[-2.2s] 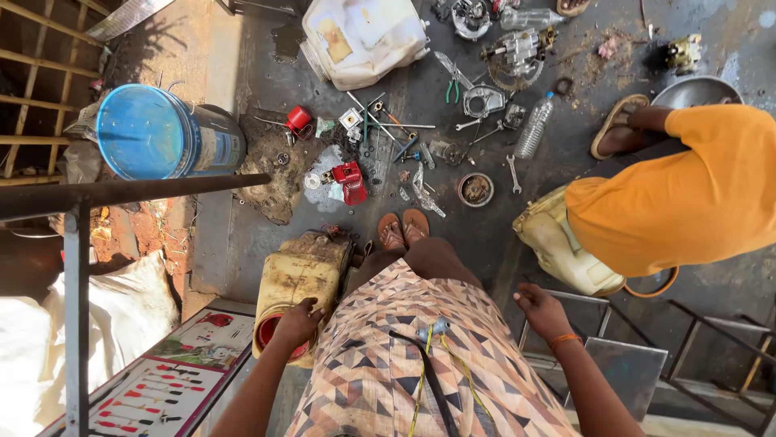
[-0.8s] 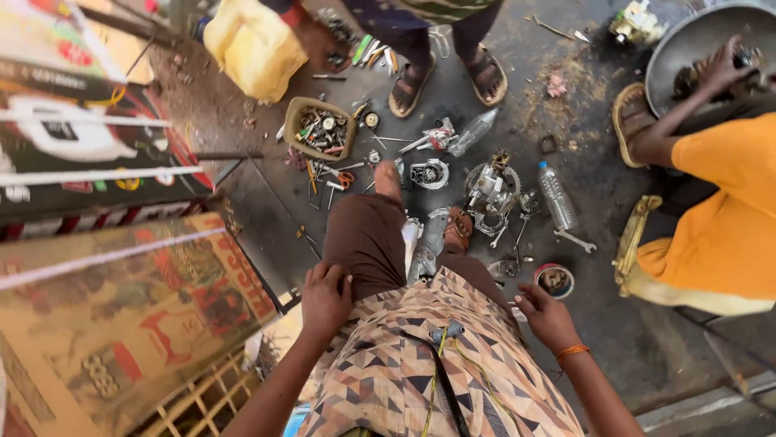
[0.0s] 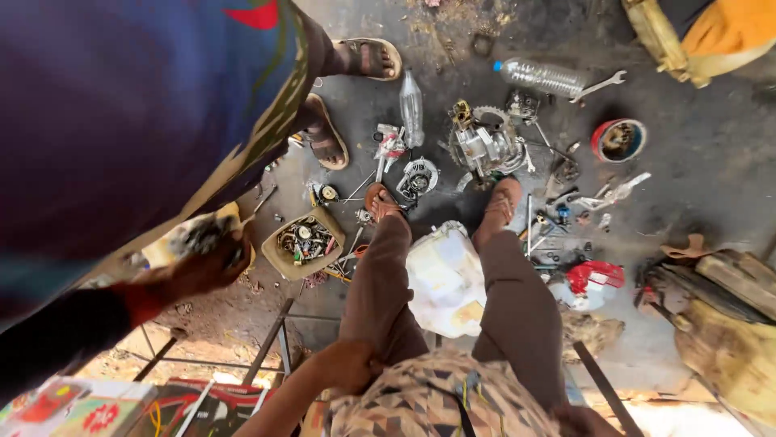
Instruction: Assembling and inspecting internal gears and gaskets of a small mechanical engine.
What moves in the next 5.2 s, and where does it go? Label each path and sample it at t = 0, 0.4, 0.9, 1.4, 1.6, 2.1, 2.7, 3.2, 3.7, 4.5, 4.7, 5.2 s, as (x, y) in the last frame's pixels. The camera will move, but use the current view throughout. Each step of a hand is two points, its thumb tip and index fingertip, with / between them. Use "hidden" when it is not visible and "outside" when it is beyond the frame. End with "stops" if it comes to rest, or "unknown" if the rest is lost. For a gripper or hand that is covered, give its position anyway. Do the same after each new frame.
silver engine crankcase with piston: (417, 181) (417, 181) (401, 189) (405, 188) (431, 212) (469, 284) (451, 247) (443, 247) (440, 247) stops
left hand: (383, 365)/(374, 366) (410, 259)/(409, 256) (413, 218)/(402, 186) (403, 213)/(401, 184) (414, 237)/(422, 209) (445, 346)/(467, 317) (422, 304)/(405, 261) (424, 295)/(424, 275) (412, 287)/(411, 278) (417, 299)/(409, 276) (415, 297)/(407, 272) (412, 293)/(406, 270)
right hand: (559, 410)/(553, 406) (535, 338)/(535, 320) (566, 397)/(565, 383) (538, 339)/(552, 310) (522, 309)/(533, 286) (473, 316)/(472, 309) (499, 295)/(493, 291) (491, 293)/(483, 291) (456, 310)/(462, 295) (448, 297)/(451, 292) (445, 302)/(453, 295) (440, 302)/(449, 294)

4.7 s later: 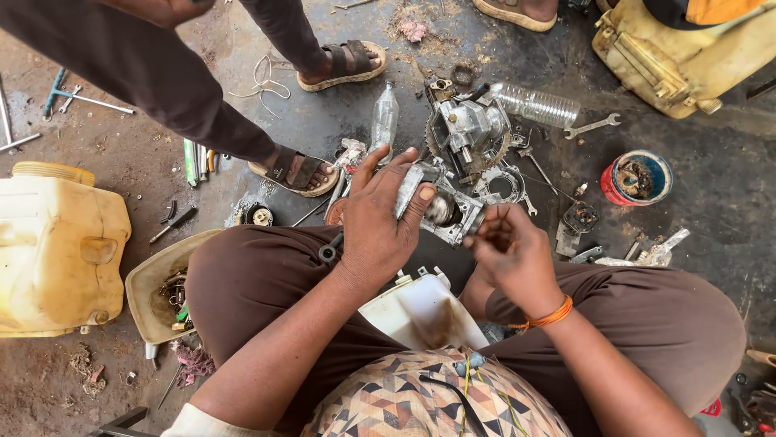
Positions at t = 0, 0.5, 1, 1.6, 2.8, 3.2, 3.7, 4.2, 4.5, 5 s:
silver engine crankcase with piston: (443, 206) (442, 208) (441, 208) (428, 200) (453, 220) (444, 218) (382, 153) (343, 115) (339, 100) (390, 104)
left hand: (432, 189)/(414, 157) (427, 185)/(410, 158) (426, 181)/(409, 157) (431, 188)/(413, 163) (456, 203)/(438, 182) (447, 198)/(427, 180) (350, 115)/(349, 124) (308, 94)/(308, 108) (302, 100)/(310, 111) (262, 121)/(267, 130)
right hand: (474, 241)/(484, 223) (467, 240)/(478, 224) (466, 237)/(477, 223) (430, 257)/(441, 213) (448, 240)/(469, 209) (446, 242)/(464, 198) (563, 195)/(569, 184) (654, 206)/(663, 184) (641, 212)/(639, 198) (771, 242)/outside

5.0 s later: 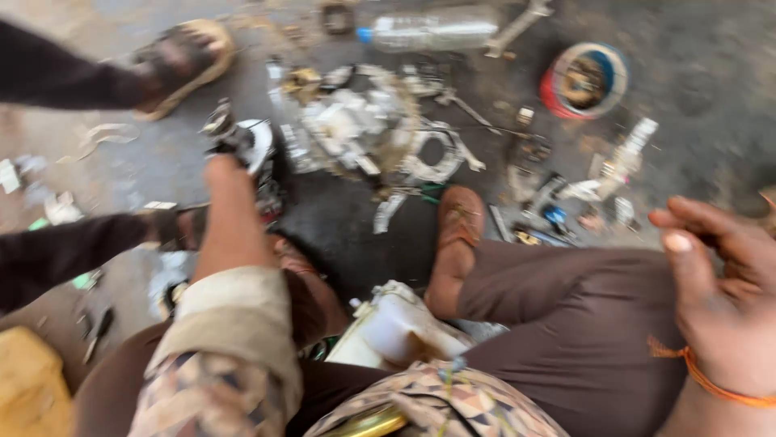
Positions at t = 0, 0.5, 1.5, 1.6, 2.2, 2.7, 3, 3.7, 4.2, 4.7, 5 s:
silver engine crankcase with piston: (240, 140) (233, 158) stops
brass pump housing: hidden (689, 352) (692, 356) (702, 364) outside outside (486, 313) (517, 296) (517, 307) outside outside
red plastic engine cover: (656, 306) (656, 306) (656, 306) (656, 306) (656, 306) (656, 306) (661, 313) (682, 333) stops
black rubber seal ring: hidden hidden hidden hidden hidden hidden hidden (632, 293) (635, 291) (771, 386) outside
left hand: (97, 224)/(114, 226) (188, 171)/(191, 170) (360, 272)/(322, 264) (366, 270)/(331, 259) outside/(774, 380) (482, 341)/(486, 293) (367, 269)/(372, 254) (391, 257)/(395, 251) (394, 270)/(398, 254) outside/(586, 391) outside
right hand: (671, 234)/(681, 209) (546, 348)/(538, 319) (653, 356)/(674, 347) (660, 360)/(683, 358) (718, 396)/outside (677, 316)/(731, 307) (629, 326)/(660, 329) (630, 292)/(643, 286) (625, 281)/(636, 277) outside/(775, 395) outside

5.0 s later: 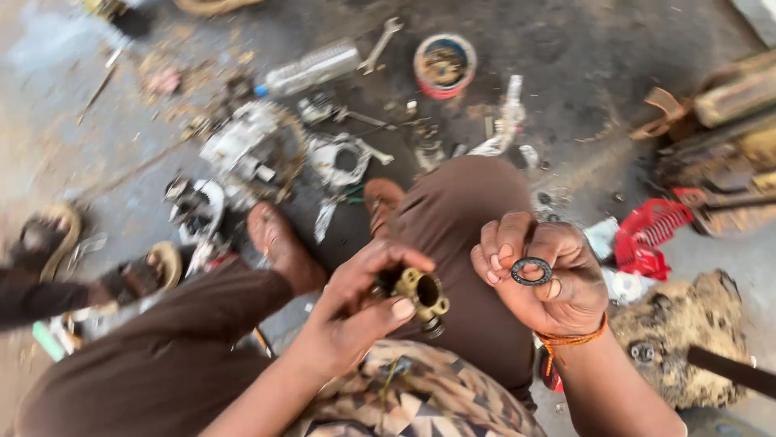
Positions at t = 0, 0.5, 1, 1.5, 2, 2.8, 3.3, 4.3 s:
brass pump housing: (418, 295) (353, 286) (304, 277) (326, 286) (271, 254) (292, 243) (312, 255) (312, 279)
black rubber seal ring: (531, 271) (407, 252) (513, 214) (571, 193) (608, 179) hidden hidden hidden
black rubber seal ring: hidden hidden hidden hidden hidden (568, 191) (592, 187) (330, 283)
left hand: (406, 309)/(424, 273) (345, 300)/(357, 264) (315, 290)/(307, 260) (328, 311)/(333, 268) (267, 249)/(272, 238) (285, 239)/(297, 226) (314, 273)/(323, 239) (316, 285)/(324, 264)
right hand: (551, 289)/(542, 277) (430, 282)/(421, 273) (321, 297)/(316, 273) (355, 292)/(351, 261) (597, 175)/(600, 175) (568, 190)/(572, 189) (619, 200)/(596, 200) (338, 298)/(340, 281)

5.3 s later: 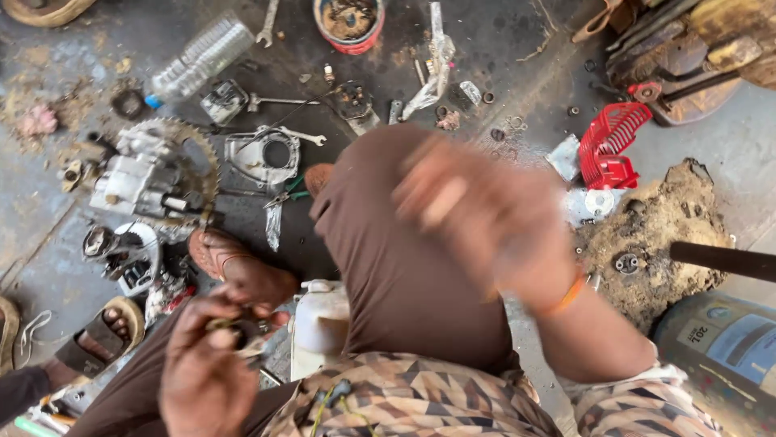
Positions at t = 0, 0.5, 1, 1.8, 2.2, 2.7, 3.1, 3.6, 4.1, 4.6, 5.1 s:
brass pump housing: (240, 333) (274, 295) (265, 297) (206, 355) (227, 380) (228, 349) (230, 358) (217, 376) (227, 371) (216, 358) (202, 343)
brass bushing ring: (441, 112) (450, 111) (451, 77) (195, 346) (192, 392) (230, 326) (241, 349) (206, 389) (210, 387) hidden hidden
left hand: (226, 338)/(226, 320) (265, 290)/(270, 278) (251, 289)/(263, 280) (227, 343)/(235, 319) (210, 330)/(216, 300) (220, 363)/(223, 326) (247, 375)/(228, 328) (246, 389)/(220, 345) (251, 382)/(230, 343) (245, 364)/(220, 329) (229, 332)/(214, 322)
right hand: (445, 188)/(433, 170) (460, 112)/(459, 109) (447, 91)/(453, 72) (258, 324)/(233, 297) (270, 334)/(233, 359) (297, 290)/(287, 276) (289, 342)/(288, 327) (259, 375)/(238, 366) (271, 367)/(241, 365) (265, 360)/(228, 355) (419, 407)/(413, 371)

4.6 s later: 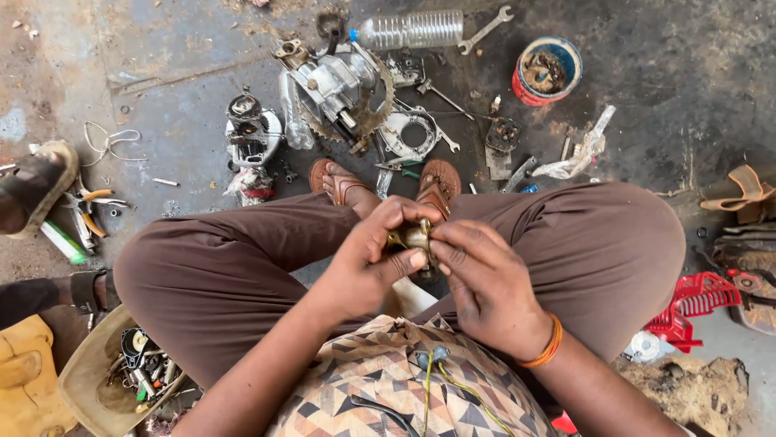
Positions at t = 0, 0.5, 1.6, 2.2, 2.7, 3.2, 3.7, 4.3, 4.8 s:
brass pump housing: (412, 239) (389, 223) (431, 216) (434, 213) (423, 242) (430, 275) (448, 268) (438, 266) (434, 269)
brass bushing ring: hidden hidden (638, 202) (625, 202) (602, 217) (544, 256) (493, 260) (469, 251) (455, 264)
left hand: (427, 258)/(435, 220) (411, 230)/(407, 214) (430, 209)/(435, 204) (433, 201)/(439, 197) (426, 252)/(440, 224) (439, 298)/(442, 249) (454, 294)/(457, 246) (448, 291)/(451, 243) (446, 293)/(448, 244)
right hand: (445, 266)/(434, 243) (654, 364)/(695, 331) (627, 226)/(628, 222) (614, 211)/(615, 207) (681, 243)/(670, 223) (577, 269)/(559, 249) (505, 270)/(501, 263) (483, 259)/(487, 249) (463, 272)/(462, 261)

